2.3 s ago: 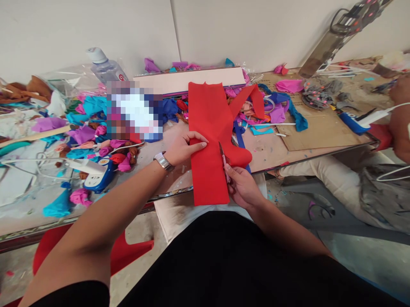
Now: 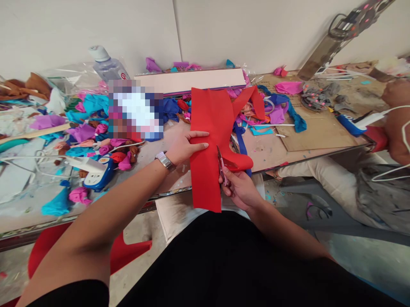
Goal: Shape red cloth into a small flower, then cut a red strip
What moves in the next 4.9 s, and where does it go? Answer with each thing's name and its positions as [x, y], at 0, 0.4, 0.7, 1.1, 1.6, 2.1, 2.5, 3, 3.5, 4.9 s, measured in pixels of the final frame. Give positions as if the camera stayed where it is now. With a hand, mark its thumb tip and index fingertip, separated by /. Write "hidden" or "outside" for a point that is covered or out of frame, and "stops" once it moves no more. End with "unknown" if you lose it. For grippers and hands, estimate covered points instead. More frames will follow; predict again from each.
red cloth sheet: [211, 142] [211, 143] [210, 143] [210, 143] [211, 143] [211, 144] [212, 146] [212, 147] [212, 147] [206, 150]

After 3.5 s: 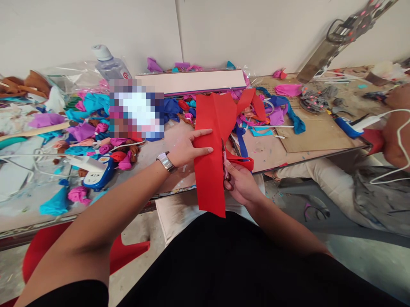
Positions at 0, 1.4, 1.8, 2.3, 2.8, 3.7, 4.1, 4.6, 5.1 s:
left hand: [214, 150]/[214, 131] [209, 141]/[207, 140] [209, 139]/[209, 140] [212, 144]/[210, 142] stops
right hand: [225, 159]/[227, 172] [222, 164]/[220, 173] [222, 168]/[219, 172] [226, 167]/[225, 174] [228, 167]/[225, 172] [227, 166]/[225, 174] [226, 166]/[225, 173] [226, 167]/[223, 173] [227, 170]/[223, 174]

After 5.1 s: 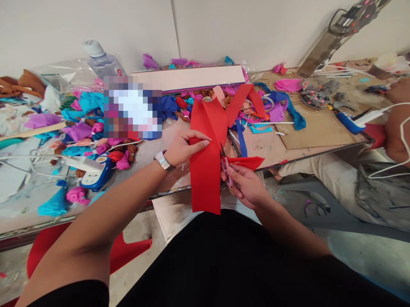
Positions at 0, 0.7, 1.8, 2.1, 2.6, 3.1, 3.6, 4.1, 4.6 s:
left hand: [212, 143]/[209, 142] [212, 145]/[210, 143] [212, 143]/[209, 142] [212, 143]/[209, 142] [208, 140]/[209, 132] stops

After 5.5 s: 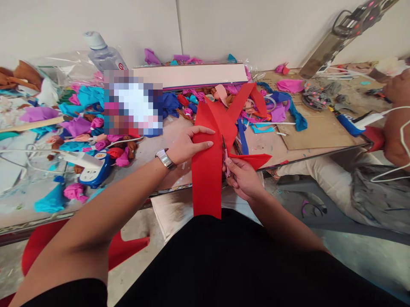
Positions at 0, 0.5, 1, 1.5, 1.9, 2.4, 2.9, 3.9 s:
red cloth sheet: [210, 152] [207, 151] [205, 152] [203, 147] [204, 149] [202, 150] [203, 149] [209, 150]
small pink-handled scissors: [225, 156] [223, 157] [221, 162] [243, 216] [241, 125] [227, 122] [239, 135] [243, 121]
left hand: [215, 144]/[213, 135] [207, 133]/[207, 128] [201, 135]/[202, 117] [197, 127]/[190, 104] [195, 124]/[190, 111] [193, 127]/[193, 114] [198, 130]/[192, 115] [196, 129]/[191, 113]
right hand: [226, 158]/[225, 168] [224, 160]/[223, 168] [220, 163]/[217, 163] [247, 220]/[235, 220] [240, 131]/[236, 131] [223, 122]/[222, 124] [235, 136]/[235, 136] [236, 122]/[238, 127]

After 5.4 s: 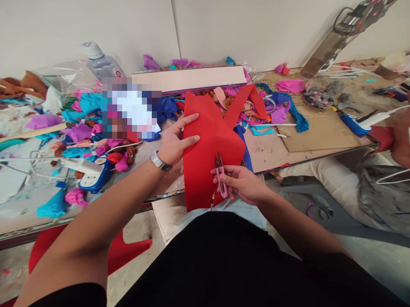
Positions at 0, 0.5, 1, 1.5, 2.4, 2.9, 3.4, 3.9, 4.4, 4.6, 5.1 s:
red cloth sheet: [209, 148] [208, 147] [207, 147] [207, 147] [208, 145] [207, 145] [208, 144] [206, 142] stops
small pink-handled scissors: [220, 175] [219, 172] [218, 171] [218, 170] [219, 166] [219, 165] [219, 160] [219, 159] stops
left hand: [201, 137]/[199, 116] [201, 138]/[198, 117] [202, 138]/[199, 116] [201, 139]/[199, 116] [201, 140]/[199, 116] [201, 141]/[199, 115] [201, 141]/[198, 114] [203, 146]/[202, 116] [203, 147]/[202, 115] [203, 146]/[202, 114] [202, 144]/[198, 110]
right hand: [216, 176]/[212, 174] [213, 176]/[212, 173] [211, 175]/[212, 172] [211, 174]/[213, 173] [212, 168]/[212, 166] [212, 166]/[212, 166] [213, 163]/[211, 161] [213, 160]/[211, 159] [214, 159]/[211, 160] [214, 159]/[212, 160] [214, 157]/[210, 156]

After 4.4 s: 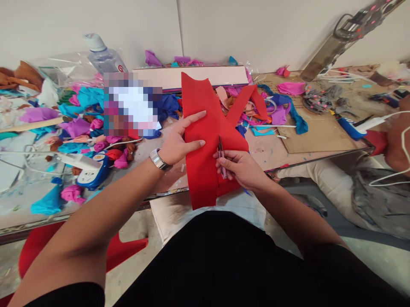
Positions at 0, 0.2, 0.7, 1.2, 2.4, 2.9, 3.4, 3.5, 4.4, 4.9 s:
red cloth sheet: [208, 140] [208, 140] [207, 139] [204, 138] [204, 137] [203, 134] stops
small pink-handled scissors: [222, 158] [222, 157] [221, 155] [221, 154] [218, 154] [219, 152] [219, 152] [219, 152] [217, 152] [215, 151]
left hand: [206, 145]/[205, 114] [206, 144]/[205, 113] [205, 142]/[202, 108] [203, 142]/[198, 105] [204, 143]/[199, 106] [205, 144]/[201, 107] [205, 144]/[201, 107] [205, 144]/[200, 106] [199, 137]/[195, 100] [202, 139]/[196, 104]
right hand: [217, 158]/[213, 158] [217, 158]/[214, 159] [217, 156]/[212, 155] [217, 158]/[213, 156] [215, 155]/[215, 157] [216, 149]/[215, 154] [216, 148]/[215, 152] [216, 148]/[215, 151] [214, 150]/[214, 154] [213, 149]/[212, 153]

